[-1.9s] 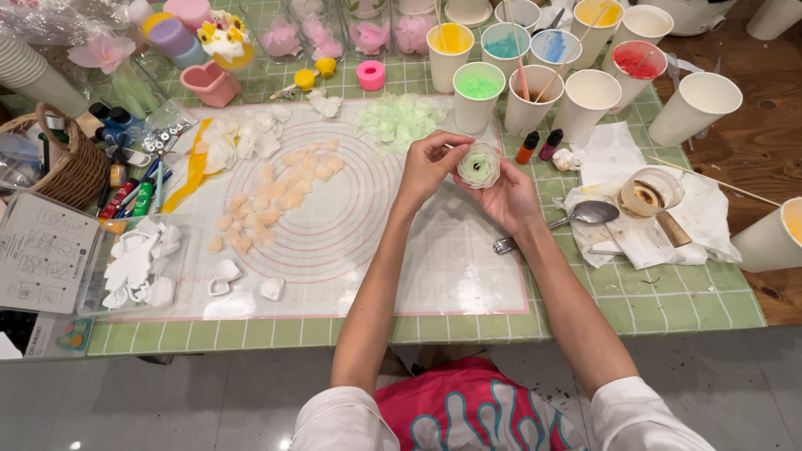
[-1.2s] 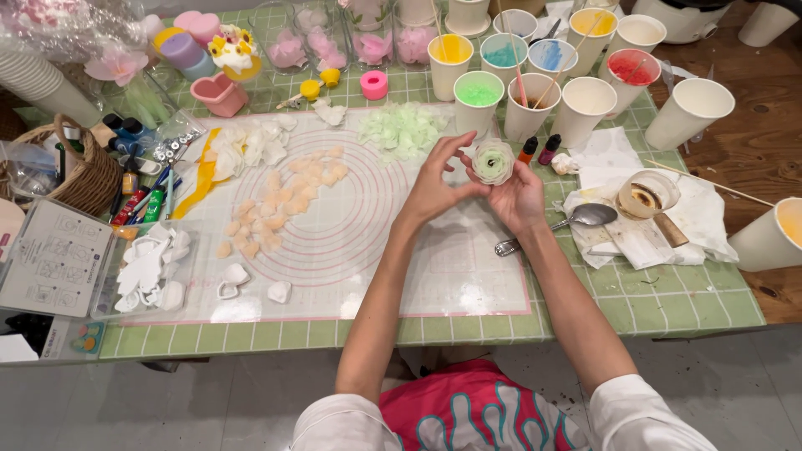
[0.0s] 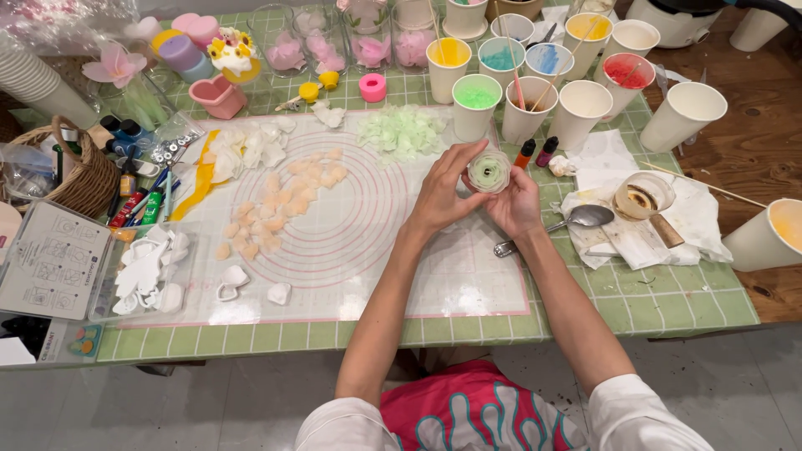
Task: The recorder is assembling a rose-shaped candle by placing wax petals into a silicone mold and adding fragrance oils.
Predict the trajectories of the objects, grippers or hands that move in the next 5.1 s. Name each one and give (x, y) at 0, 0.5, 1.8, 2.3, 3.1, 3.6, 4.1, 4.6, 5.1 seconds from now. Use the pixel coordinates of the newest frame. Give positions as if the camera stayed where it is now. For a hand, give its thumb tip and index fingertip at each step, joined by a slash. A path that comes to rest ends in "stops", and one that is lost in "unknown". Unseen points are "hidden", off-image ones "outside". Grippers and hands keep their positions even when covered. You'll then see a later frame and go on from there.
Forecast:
left hand: (488, 200)/(484, 139) (475, 171)/(472, 141) (470, 163)/(474, 158) (472, 163)/(480, 148) (468, 158)/(478, 151) (463, 157)/(472, 152) (414, 130)/(414, 123) (243, 151)/(243, 149) (283, 149)/(280, 152)
right hand: (510, 163)/(482, 153) (511, 161)/(484, 148) (512, 162)/(497, 154) (507, 161)/(491, 153) (499, 162)/(484, 155) (497, 165)/(472, 157) (503, 161)/(471, 162) (505, 165)/(474, 168) (499, 166)/(466, 170)

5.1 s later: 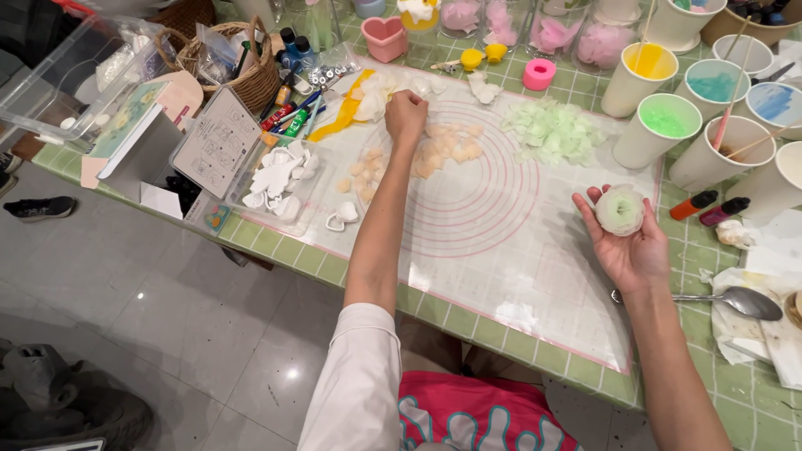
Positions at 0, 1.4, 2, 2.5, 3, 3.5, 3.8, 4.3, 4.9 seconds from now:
pale green wax rose on a stem: (620, 210) (609, 181) (610, 189) (633, 196) (639, 201) stops
thin white wax petal: hidden hidden outside (635, 131) (637, 175) (649, 172) stops
left hand: (422, 102)/(419, 104) outside outside (639, 127)/(635, 122) (633, 159)/(631, 160) (638, 170)/(633, 168) (639, 173)/(635, 169) (637, 171)/(637, 166) (642, 166)/(647, 162)
right hand: (648, 198)/(608, 189) (651, 177)/(607, 163) (650, 184)/(607, 170) (671, 192)/(640, 170) (676, 195)/(646, 169) (679, 195)/(653, 169) (681, 194)/(662, 163) (682, 193)/(666, 163) (675, 194)/(647, 172)

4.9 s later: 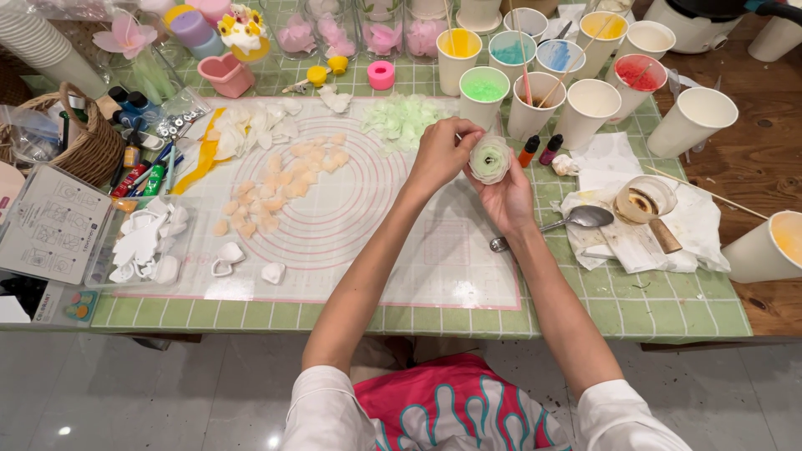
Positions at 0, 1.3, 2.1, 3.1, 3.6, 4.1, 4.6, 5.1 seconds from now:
left hand: (478, 135)/(481, 131) (477, 138)/(480, 132) (471, 140)/(476, 133) (477, 142)/(478, 141) (484, 138)/(477, 146) (483, 135)/(476, 147) (487, 150)/(478, 149) (480, 145)/(483, 143)

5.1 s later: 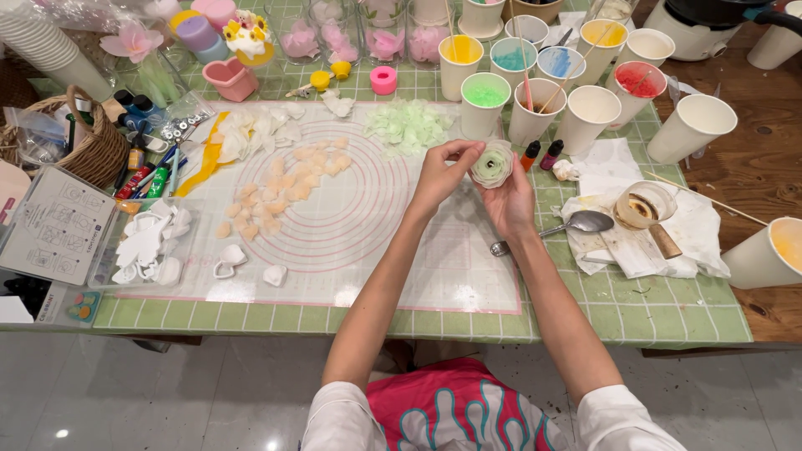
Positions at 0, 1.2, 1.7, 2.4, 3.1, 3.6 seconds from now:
pale green wax rose on a stem: (491, 164) (480, 159) (470, 155) (455, 176) (465, 154) (466, 156)
left hand: (482, 150)/(485, 148) (481, 161)/(458, 133) (472, 169)/(469, 129) (447, 199)/(477, 165) (469, 172)/(470, 143) (464, 176)/(469, 147)
right hand: (519, 154)/(492, 144) (498, 162)/(510, 133) (540, 152)/(551, 148) (474, 181)/(448, 173) (472, 171)/(470, 139) (470, 173)/(469, 138)

